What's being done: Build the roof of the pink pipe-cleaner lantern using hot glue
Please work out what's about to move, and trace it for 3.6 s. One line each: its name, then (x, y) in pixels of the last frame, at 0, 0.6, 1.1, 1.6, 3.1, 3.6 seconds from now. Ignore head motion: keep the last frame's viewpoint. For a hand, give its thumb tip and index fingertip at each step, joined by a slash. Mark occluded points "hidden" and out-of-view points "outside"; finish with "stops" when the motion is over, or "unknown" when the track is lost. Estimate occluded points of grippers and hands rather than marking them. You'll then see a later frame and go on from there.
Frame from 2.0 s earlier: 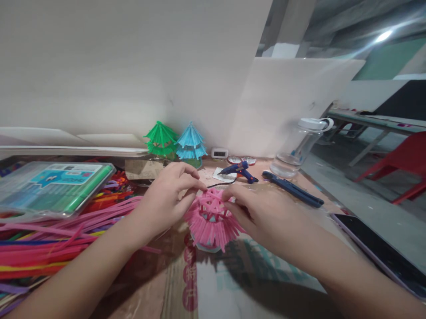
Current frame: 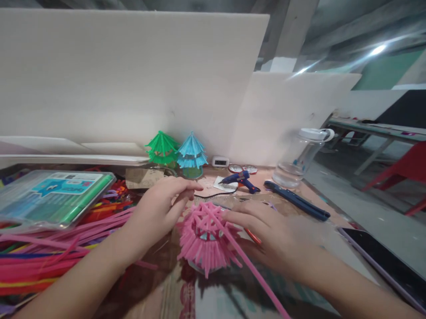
long pink pipe cleaner: (252, 267) (258, 274) (281, 276) (283, 280) (286, 286) (272, 286)
left hand: (189, 192)/(200, 190) (191, 189)/(193, 194) (179, 188)/(189, 196) (191, 199)/(203, 206) (206, 202)/(201, 211) (206, 202)/(200, 212)
right hand: (234, 234)/(220, 219) (231, 231)/(209, 225) (237, 237)/(217, 224) (231, 233)/(218, 226) (226, 237)/(217, 231) (220, 231)/(212, 221)

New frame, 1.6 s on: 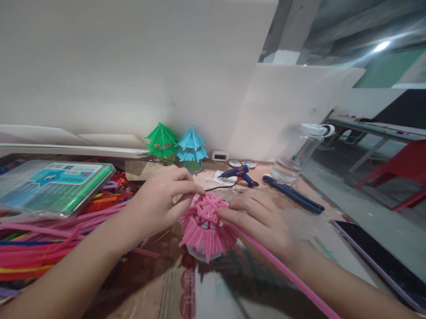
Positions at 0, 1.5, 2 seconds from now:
long pink pipe cleaner: (280, 265) (282, 271) (269, 271)
left hand: (192, 190)/(204, 197) (207, 193)/(201, 202) (207, 194)/(200, 204)
right hand: (232, 223)/(218, 216) (226, 226)/(217, 220) (220, 221)/(212, 211)

